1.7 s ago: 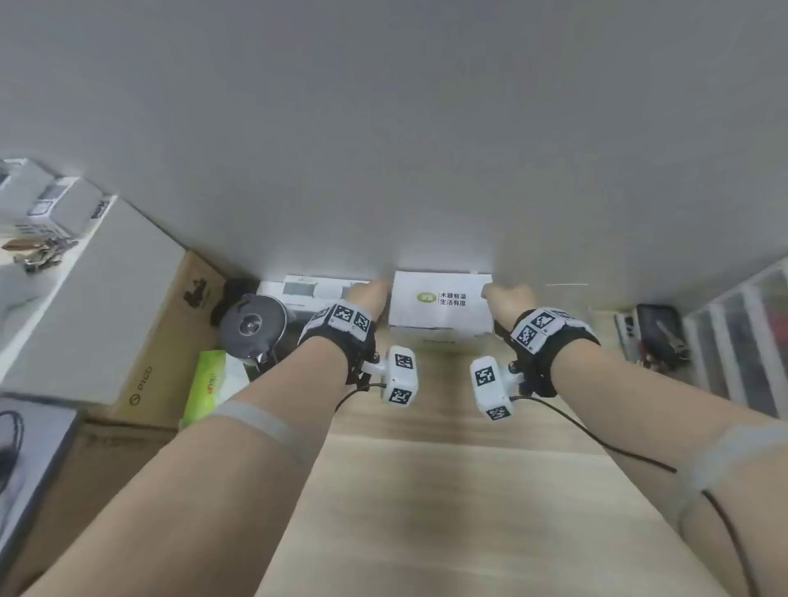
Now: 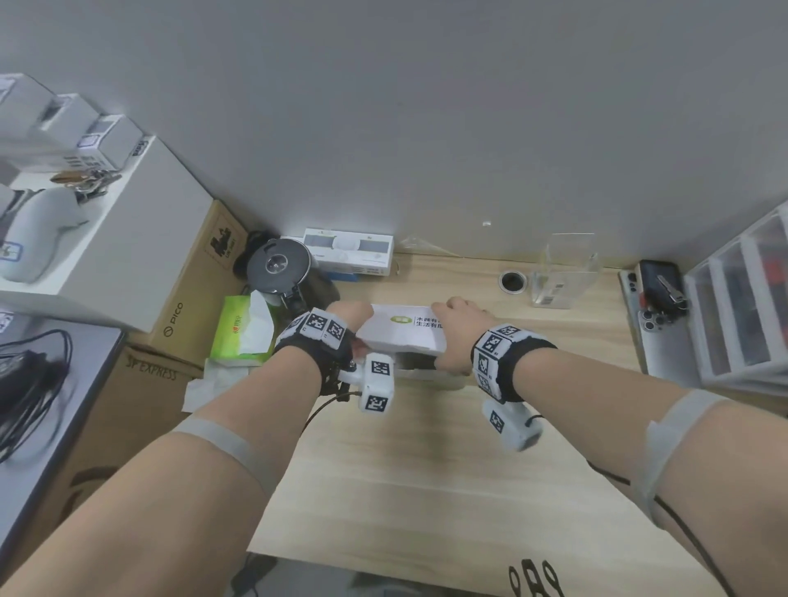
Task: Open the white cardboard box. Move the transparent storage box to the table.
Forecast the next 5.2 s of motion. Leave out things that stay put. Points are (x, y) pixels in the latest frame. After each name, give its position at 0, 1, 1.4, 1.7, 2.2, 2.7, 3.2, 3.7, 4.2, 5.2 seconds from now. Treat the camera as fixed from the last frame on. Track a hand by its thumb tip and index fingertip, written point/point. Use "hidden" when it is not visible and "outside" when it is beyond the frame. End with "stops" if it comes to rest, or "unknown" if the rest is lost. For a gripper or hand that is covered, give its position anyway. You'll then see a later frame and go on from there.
white cardboard box: (406, 342) (417, 334) (410, 335) (409, 335) (419, 340) (422, 338) (424, 324) stops
transparent storage box: (564, 272) (564, 272) (564, 272) (564, 272) (564, 272) (564, 272) (564, 272) (556, 285) (531, 317) (462, 412)
left hand: (370, 314)/(370, 318) (403, 331)/(354, 311) (383, 306)/(351, 307) (349, 321)/(331, 308) (369, 322)/(365, 335) (366, 327)/(360, 330) (431, 275)/(420, 267) (519, 284)/(509, 271) (533, 338)/(520, 276) (478, 408)/(473, 359)
right hand: (439, 363)/(437, 323) (431, 313)/(467, 288) (429, 331)/(473, 299) (428, 337)/(473, 304) (465, 322)/(477, 310) (461, 330)/(467, 346) (521, 288)/(525, 285) (589, 292)/(572, 291) (559, 323)/(547, 334) (488, 324)/(489, 331)

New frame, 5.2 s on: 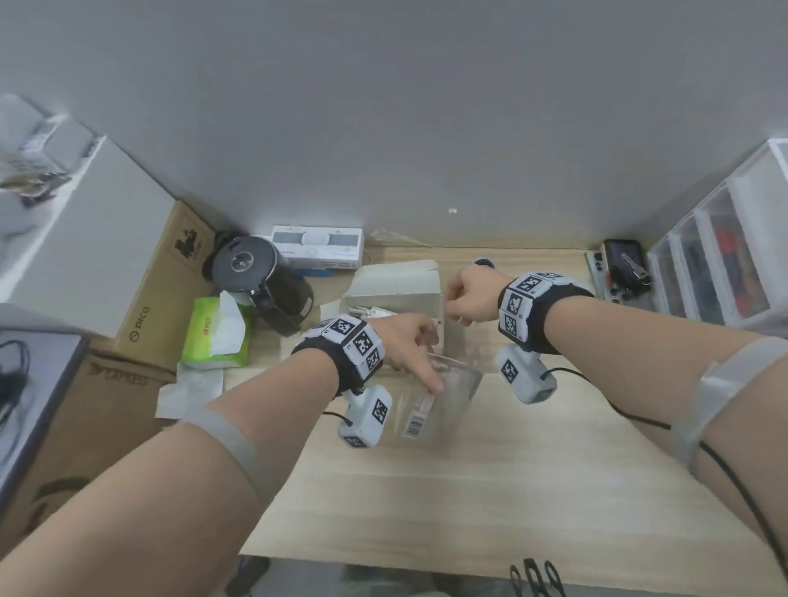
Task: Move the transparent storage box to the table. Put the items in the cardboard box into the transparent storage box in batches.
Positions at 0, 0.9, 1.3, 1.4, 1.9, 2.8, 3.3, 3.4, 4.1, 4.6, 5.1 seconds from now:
transparent storage box: (437, 399) (350, 405) (354, 401) (356, 400) (359, 398) (371, 381) (376, 383) stops
large bundle of paper-wrapped sticks: (376, 315) (365, 337) (362, 334) (363, 333) (361, 307) (375, 232) (368, 274) (366, 283) (369, 301) (369, 303) (368, 280)
left hand: (445, 391)/(442, 344) (337, 408)/(329, 362) (343, 404)/(336, 357) (345, 402)/(338, 356) (347, 397)/(341, 353) (363, 378)/(352, 324) (370, 378)/(365, 319) (371, 377)/(369, 319) (378, 372)/(373, 317) (376, 379)/(374, 330) (378, 375)/(373, 330)
right hand: (452, 308)/(455, 315) (388, 347)/(382, 326) (391, 340)/(377, 328) (386, 343)/(377, 335) (367, 335)/(364, 318) (359, 233)/(367, 217) (352, 278)/(358, 264) (346, 288)/(357, 273) (354, 306)/(366, 271) (354, 292)/(368, 270) (352, 262)/(373, 245)

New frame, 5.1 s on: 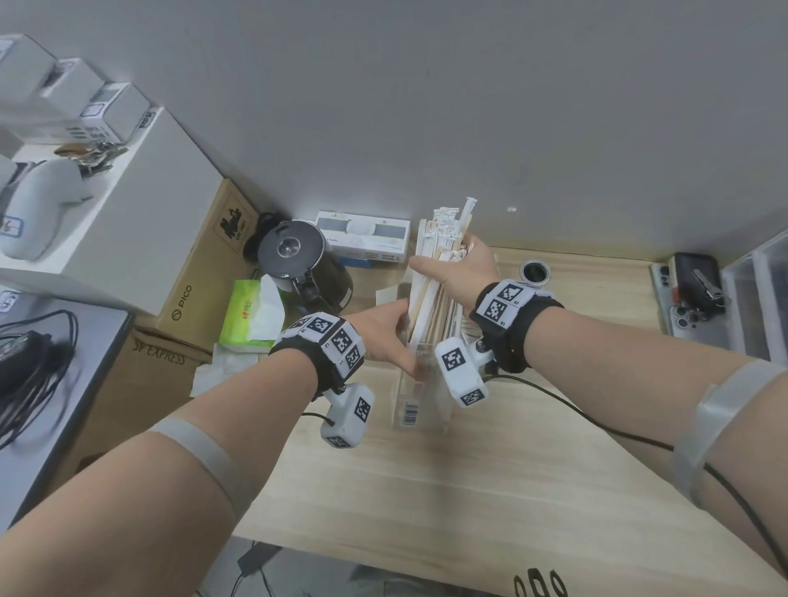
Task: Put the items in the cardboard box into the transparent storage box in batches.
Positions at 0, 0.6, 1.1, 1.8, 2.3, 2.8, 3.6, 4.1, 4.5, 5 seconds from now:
transparent storage box: (422, 386) (420, 380) (422, 375) (428, 371) (429, 369) (409, 372) (393, 377) stops
large bundle of paper-wrapped sticks: (437, 281) (428, 311) (431, 335) (429, 340) (398, 338) stops
left hand: (431, 380)/(422, 330) (433, 363)/(426, 319) (432, 358)/(430, 297) (430, 359)/(433, 311) (427, 358)/(427, 317) (410, 380)/(401, 308) (390, 381)/(387, 322) (392, 381)/(392, 324) (397, 380)/(391, 321) (398, 375)/(393, 318)
right hand: (412, 258)/(434, 241) (396, 286)/(414, 271) (406, 274)/(416, 286) (416, 294)/(423, 275) (448, 299)/(429, 272) (472, 245)/(460, 225) (465, 338)/(449, 315) (458, 345)/(446, 317) (461, 339)/(451, 322) (460, 338)/(447, 329)

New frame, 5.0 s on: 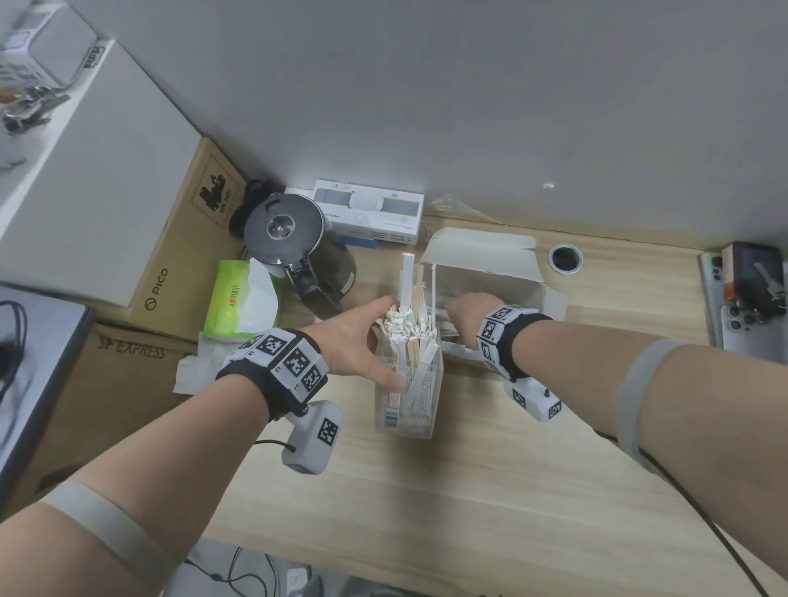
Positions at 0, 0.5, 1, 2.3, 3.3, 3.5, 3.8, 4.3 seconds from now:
right hand: (479, 335)/(463, 323) (470, 335)/(462, 324) (469, 334)/(450, 308) (469, 336)/(453, 311) (479, 329)/(466, 319) (479, 326)/(466, 318) (479, 330)/(471, 326) (471, 331)/(471, 325)

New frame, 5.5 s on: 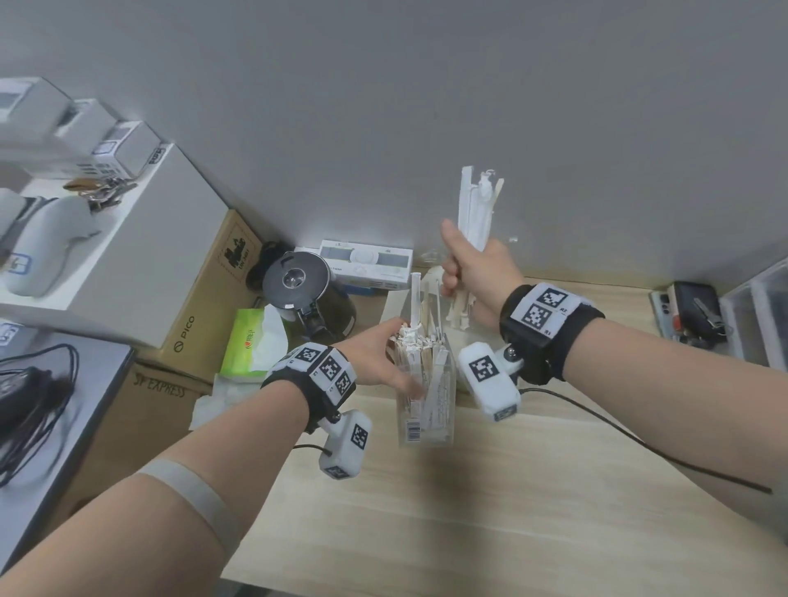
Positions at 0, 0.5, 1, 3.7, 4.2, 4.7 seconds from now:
transparent storage box: (427, 396) (429, 396) (430, 397) (403, 381) stops
medium bundle of paper-wrapped sticks: (472, 246) (423, 298) (432, 357) hidden hidden hidden
left hand: (428, 396)/(416, 336) (426, 392)/(424, 339) (426, 394)/(421, 338) (399, 383)/(395, 333) (404, 385)/(397, 329) (401, 385)/(402, 336)
right hand: (440, 223)/(448, 251) (391, 286)/(403, 309) (387, 312)/(399, 318) unknown

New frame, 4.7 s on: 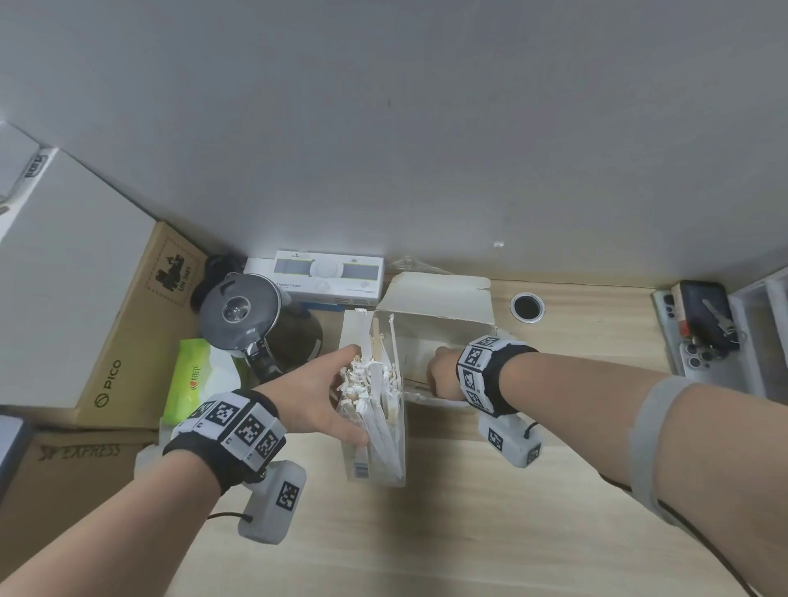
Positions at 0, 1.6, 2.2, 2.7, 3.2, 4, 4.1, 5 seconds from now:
transparent storage box: (374, 428) (376, 423) (376, 424) (376, 424) (380, 422) (393, 422) (393, 423) (409, 455)
small bunch of paper-wrapped sticks: (417, 386) (416, 385) (417, 390) (422, 388) (428, 386) (449, 340) (468, 324) (482, 413)
left hand: (370, 442)/(372, 370) (371, 436)/(369, 361) (371, 437)/(371, 359) (371, 439)/(375, 368) (376, 438)/(379, 365) (392, 446)/(379, 341) (390, 439)/(375, 339) (407, 475)/(385, 357)
right hand: (441, 384)/(440, 379) (454, 394)/(443, 384) (453, 398)/(446, 386) unknown

